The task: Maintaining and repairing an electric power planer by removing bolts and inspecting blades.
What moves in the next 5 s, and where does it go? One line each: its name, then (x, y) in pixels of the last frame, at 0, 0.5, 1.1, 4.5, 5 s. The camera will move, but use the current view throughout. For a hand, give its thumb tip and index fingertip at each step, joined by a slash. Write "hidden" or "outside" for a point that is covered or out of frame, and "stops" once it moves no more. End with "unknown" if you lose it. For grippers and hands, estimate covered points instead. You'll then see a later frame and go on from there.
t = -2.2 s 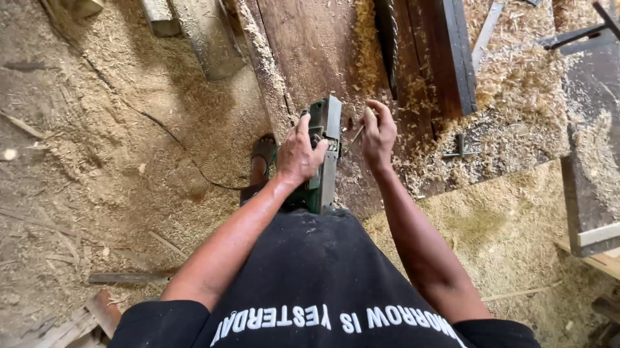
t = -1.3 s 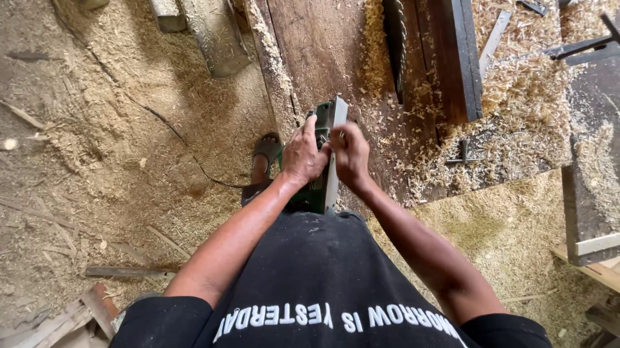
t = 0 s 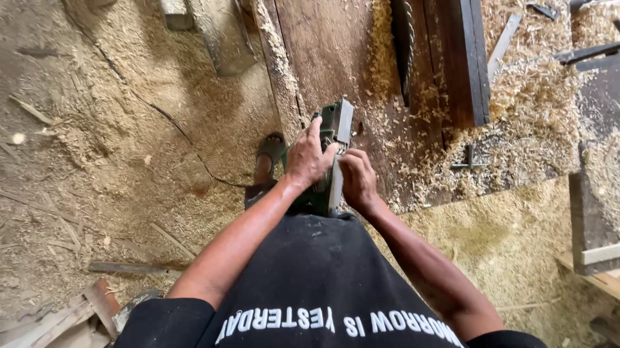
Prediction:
green electric planer: (329, 162) (328, 162) (328, 161) (361, 126) (361, 131)
left hand: (335, 142)/(313, 114) (333, 143)/(314, 115) (332, 142)/(314, 114) (362, 140)/(347, 117) (361, 143)/(346, 122)
right hand: (340, 159)/(341, 155) (354, 142)/(350, 152) (347, 149)/(345, 147) unknown

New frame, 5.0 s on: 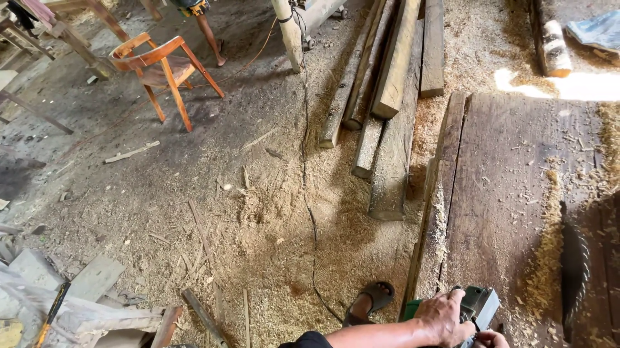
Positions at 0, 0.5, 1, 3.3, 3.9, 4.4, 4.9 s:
green electric planer: (471, 315) (467, 326) (443, 340) (418, 286) (403, 293) (406, 284) (429, 289)
left hand: (468, 325)/(457, 301) (466, 331)/(454, 306) (457, 324)/(446, 290) (440, 267)/(415, 250) (448, 235)/(422, 223) (465, 198)/(441, 186) (517, 168)/(490, 158)

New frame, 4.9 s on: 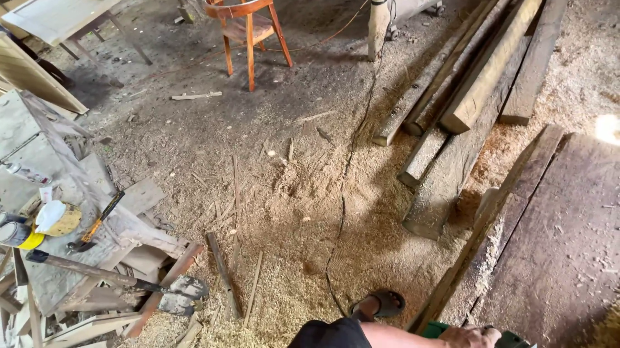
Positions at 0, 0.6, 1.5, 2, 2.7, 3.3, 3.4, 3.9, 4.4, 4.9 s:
green electric planer: (475, 338) (468, 345) (457, 332) (455, 331) (450, 333) (454, 327) stops
T-handle socket wrench: outside outside outside outside outside outside outside outside (496, 341) (493, 340)
left hand: outside/(602, 222) (482, 334)/(481, 301) (467, 321)/(472, 292) (468, 319)/(467, 289) (468, 319)/(467, 290) (466, 314)/(463, 286) stops

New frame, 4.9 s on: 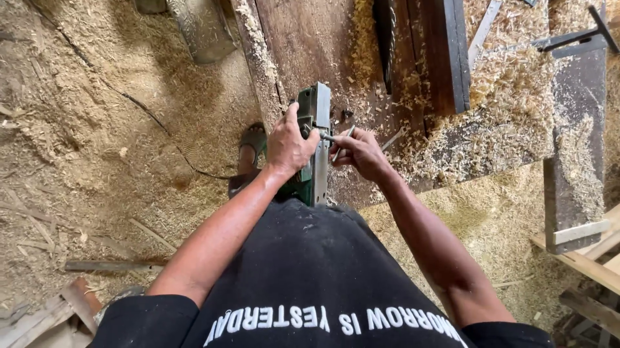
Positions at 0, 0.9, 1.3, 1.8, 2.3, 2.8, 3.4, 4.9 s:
T-handle socket wrench: (337, 140) (335, 130) (336, 147) (344, 145) (337, 154) (336, 146) (338, 148) (432, 160)
right hand: (340, 135)/(339, 140) (331, 130)/(340, 132) (336, 159)/(331, 162) (344, 153)/(339, 149) (340, 149)/(334, 148) (337, 150)/(327, 151) (341, 141)/(342, 135) (336, 135)/(332, 147)

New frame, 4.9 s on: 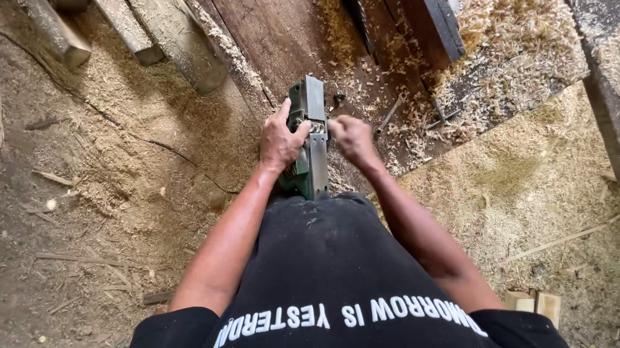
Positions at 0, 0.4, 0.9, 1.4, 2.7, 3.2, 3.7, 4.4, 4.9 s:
left hand: (306, 123)/(288, 101) (308, 126)/(286, 100) (308, 126)/(286, 100) (306, 123)/(293, 106) (305, 123)/(291, 110) (304, 128)/(291, 116) (299, 130)/(286, 122) (302, 132)/(271, 117) (301, 130)/(272, 120)
right hand: (336, 121)/(336, 135) (319, 125)/(324, 126) (321, 125)/(325, 131) (319, 129)/(317, 122) (311, 121)/(311, 119) (318, 110)/(321, 123) (313, 130)/(310, 130) (316, 125)/(321, 127) (318, 126)/(318, 126)

